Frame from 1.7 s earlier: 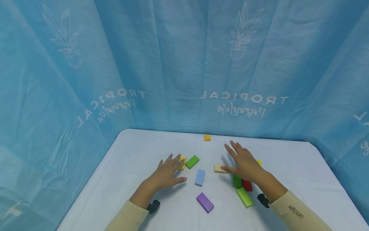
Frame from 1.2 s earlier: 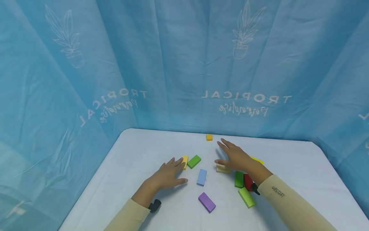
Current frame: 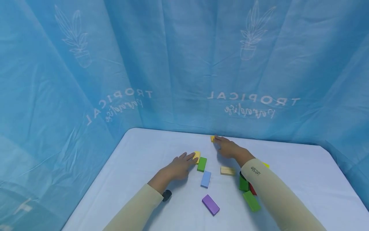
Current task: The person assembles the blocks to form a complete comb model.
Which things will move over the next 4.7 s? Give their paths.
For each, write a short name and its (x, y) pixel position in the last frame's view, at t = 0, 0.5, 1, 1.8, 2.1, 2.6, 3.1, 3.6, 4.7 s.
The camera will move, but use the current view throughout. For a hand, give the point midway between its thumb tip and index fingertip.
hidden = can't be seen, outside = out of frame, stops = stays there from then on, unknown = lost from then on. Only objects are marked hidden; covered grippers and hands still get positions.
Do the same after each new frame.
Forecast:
small orange-yellow square block: (213, 139) (211, 141) (208, 143) (207, 144) (207, 143) (208, 140) stops
pale yellow rectangular block: (197, 157) (202, 155) (206, 153) (207, 151) (207, 151) (207, 150) stops
left hand: (189, 164) (195, 162) (199, 161) (199, 158) (199, 157) stops
right hand: (211, 143) (211, 146) (209, 148) (209, 149) (209, 148) (211, 145) (223, 152) (233, 164) (236, 187)

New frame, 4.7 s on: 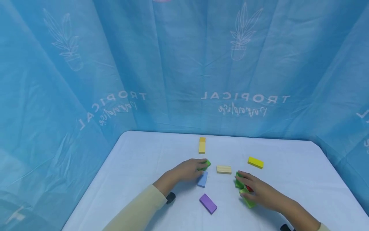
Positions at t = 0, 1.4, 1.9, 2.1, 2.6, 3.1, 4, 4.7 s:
natural wood rectangular block: (224, 169) (216, 174) (211, 177) (209, 177) (204, 175) (202, 173) stops
light blue rectangular block: (202, 179) (202, 179) (202, 179) (202, 178) (197, 177) (195, 176) stops
left hand: (202, 167) (195, 167) (195, 166) stops
right hand: (232, 185) (212, 184) (208, 187) (207, 186) (203, 185) (201, 182) stops

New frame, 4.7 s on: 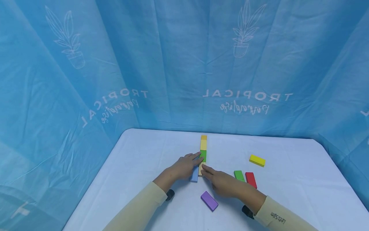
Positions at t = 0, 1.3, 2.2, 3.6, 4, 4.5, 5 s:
right hand: (201, 178) (202, 174) (210, 175) (238, 184) (238, 190) (234, 189) (221, 196)

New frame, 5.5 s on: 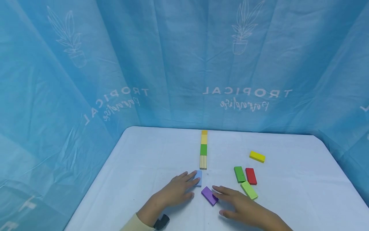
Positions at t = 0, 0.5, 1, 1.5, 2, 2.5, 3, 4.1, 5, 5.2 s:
purple rectangular block: (210, 196) (212, 196) (211, 198) (206, 196) (203, 195) (202, 194) stops
right hand: (209, 203) (210, 210) (208, 210) (204, 210) (201, 208) (200, 209) (200, 209) (199, 206) (199, 205) (201, 202)

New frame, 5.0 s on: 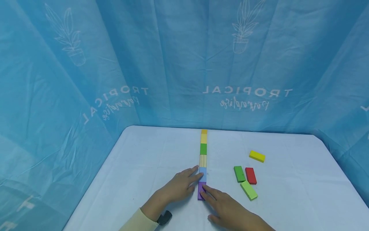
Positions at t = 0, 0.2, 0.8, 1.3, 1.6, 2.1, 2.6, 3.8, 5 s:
bright yellow rectangular block: (257, 157) (257, 157) (257, 157) (257, 157) (257, 157) (257, 155) (255, 153) (237, 139) (220, 136)
right hand: (199, 205) (201, 202) (223, 179) (242, 170) (246, 169) (248, 168) (247, 166) (230, 149) (214, 145)

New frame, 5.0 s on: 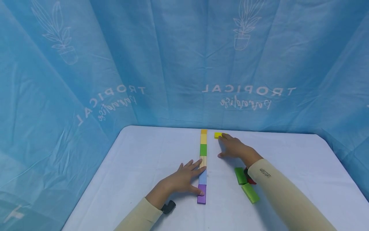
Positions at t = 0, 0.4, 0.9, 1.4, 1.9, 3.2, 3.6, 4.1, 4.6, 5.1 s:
bright yellow rectangular block: (220, 136) (218, 135) (214, 134) stops

